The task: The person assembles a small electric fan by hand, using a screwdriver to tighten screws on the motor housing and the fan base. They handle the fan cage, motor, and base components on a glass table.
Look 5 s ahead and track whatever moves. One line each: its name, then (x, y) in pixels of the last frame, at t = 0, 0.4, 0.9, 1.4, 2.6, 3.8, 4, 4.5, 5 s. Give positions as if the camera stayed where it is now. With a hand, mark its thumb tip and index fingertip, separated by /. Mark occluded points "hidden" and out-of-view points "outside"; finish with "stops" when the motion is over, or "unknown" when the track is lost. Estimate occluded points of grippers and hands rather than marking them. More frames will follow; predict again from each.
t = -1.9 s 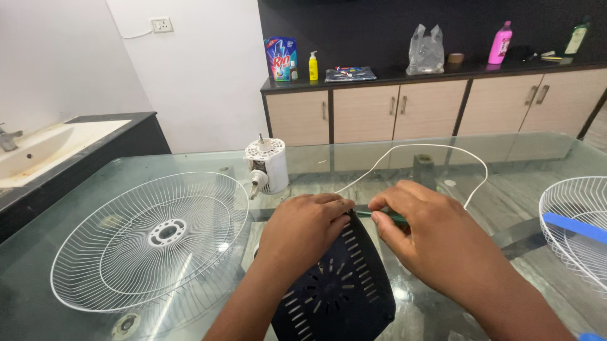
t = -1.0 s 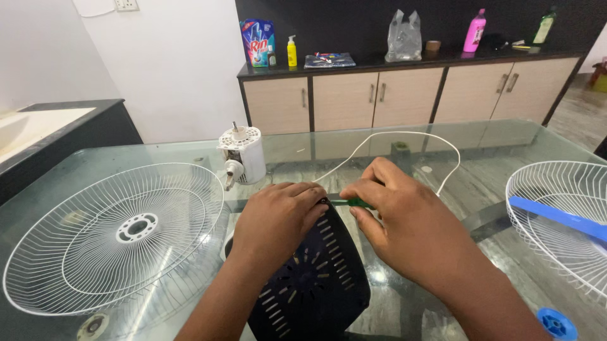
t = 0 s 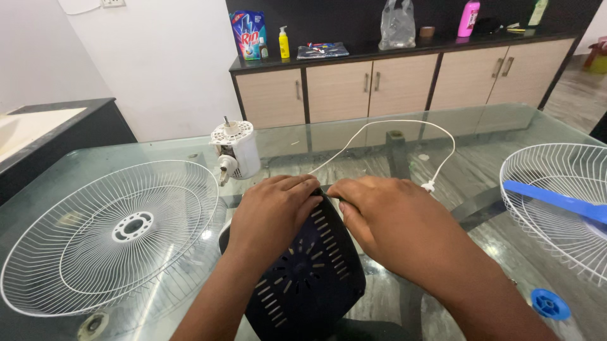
green-handled screwdriver: (341, 200) (344, 199) (346, 196) (348, 200) (340, 160) hidden hidden hidden hidden
small black rubber foot with screw: (318, 194) (318, 194) (317, 190) (316, 193) (321, 185) (476, 213) (467, 214) stops
left hand: (318, 200)/(314, 183) (318, 201)/(316, 186) (322, 199)/(315, 182) (322, 201)/(310, 188) (313, 178)/(325, 178) (305, 165)/(301, 173) (308, 165)/(302, 174) (310, 164)/(305, 173) (311, 168)/(306, 177)
right hand: (338, 207)/(334, 197) (342, 210)/(339, 193) (345, 208)/(346, 192) (341, 208)/(345, 190) (326, 197)/(329, 178) (477, 212)/(480, 207) (469, 216)/(473, 211) stops

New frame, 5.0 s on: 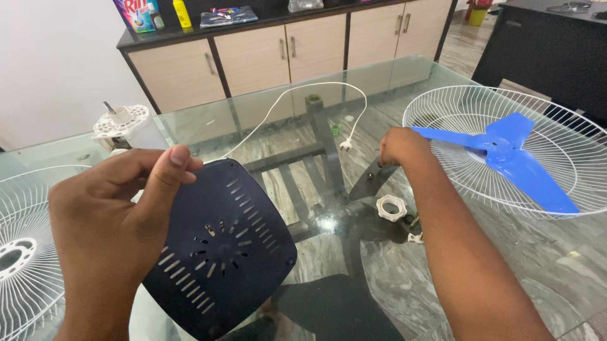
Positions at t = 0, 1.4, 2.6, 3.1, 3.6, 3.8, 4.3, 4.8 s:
dark navy vented fan base: (220, 248) (220, 248) (220, 248) (220, 248) (205, 255) (217, 241) (216, 225) (210, 215)
green-handled screwdriver: hidden hidden hidden (330, 176) (284, 212) (288, 207) (299, 196) (237, 317)
small black rubber foot with screw: (380, 165) (378, 174) (387, 169) (382, 177) stops
left hand: (181, 148)/(184, 160) (166, 149)/(172, 157) (168, 145)/(169, 155) (149, 149)/(146, 147) (167, 266)/(117, 256) (187, 262)/(183, 235) (208, 274)/(216, 264) (202, 265)/(207, 260)
right hand: (386, 165)/(386, 158) (384, 168)/(384, 167) (391, 173)/(397, 168) (317, 186)/(320, 175) (272, 212)/(271, 206) (278, 206)/(273, 193) (288, 195)/(288, 173) (229, 323)/(227, 305)

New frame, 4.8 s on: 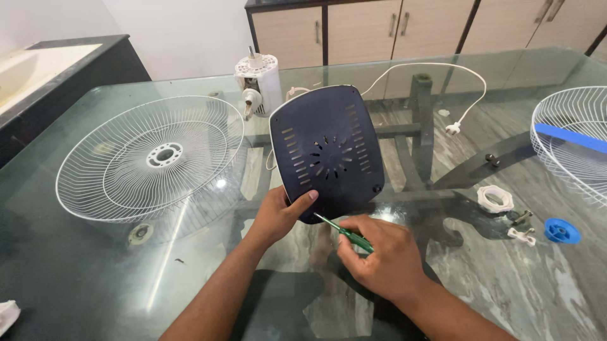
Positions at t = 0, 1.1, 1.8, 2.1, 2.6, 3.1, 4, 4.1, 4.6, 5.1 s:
dark navy vented fan base: (328, 155) (331, 156) (345, 156) (335, 158) (330, 155) stops
green-handled screwdriver: (349, 235) (550, 126) (363, 233) (353, 207) (349, 228) (351, 229) (344, 231) (343, 231) (341, 233) (350, 232)
left hand: (313, 194)/(314, 193) (295, 178)/(298, 170) (296, 178)/(295, 160) (307, 186)/(307, 170) (313, 198)/(313, 197) (313, 196)/(312, 199) stops
right hand: (341, 237)/(343, 223) (574, 117)/(572, 99) (353, 233)/(350, 222) (344, 208)/(347, 195) (336, 228)/(341, 225) (337, 226)/(343, 227) (330, 233)/(335, 225) (330, 233)/(335, 225) (328, 237)/(332, 228) (334, 223)/(349, 243)

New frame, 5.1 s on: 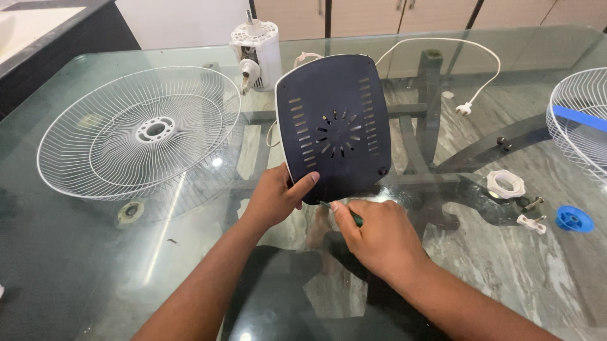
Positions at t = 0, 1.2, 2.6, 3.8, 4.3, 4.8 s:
green-handled screwdriver: (351, 214) (333, 213) (344, 214) (336, 213) (337, 209) (345, 213)
right hand: (335, 205)/(349, 226) (328, 219)/(333, 207) (329, 211)/(335, 206) (329, 216)/(336, 208) (342, 226)/(337, 222) (338, 213)/(341, 209)

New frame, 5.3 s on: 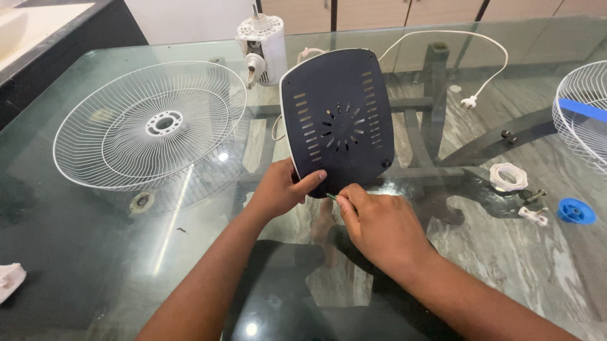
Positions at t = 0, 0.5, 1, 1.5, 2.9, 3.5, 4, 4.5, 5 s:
green-handled screwdriver: (338, 200) (347, 206) (346, 209) (346, 210) (344, 207) (339, 206) (333, 201) (340, 207) (341, 208)
right hand: (338, 200)/(347, 201) (347, 216)/(352, 199) (341, 213)/(348, 204) (337, 214)/(347, 206) (333, 207)/(349, 203) (332, 212)/(341, 203) (335, 213)/(336, 206) (333, 209)/(350, 211) (329, 210)/(346, 203)

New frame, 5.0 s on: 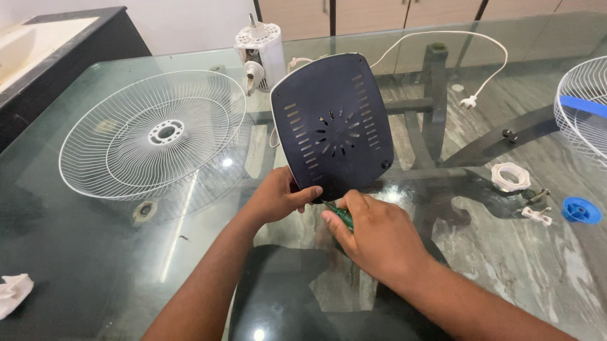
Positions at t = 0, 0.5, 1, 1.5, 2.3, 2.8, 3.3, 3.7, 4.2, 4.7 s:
green-handled screwdriver: (342, 215) (335, 207) (331, 206) (343, 214) (347, 215) (346, 208) (348, 207) (343, 207) (337, 210) (329, 210)
right hand: (330, 218)/(347, 210) (334, 220)/(339, 208) (333, 221)/(338, 212) (331, 216)/(349, 212) (336, 212)/(349, 214) (337, 212)/(346, 207) (342, 212)/(347, 204) (339, 211)/(347, 208) (333, 219)/(340, 201) (336, 227)/(331, 215)

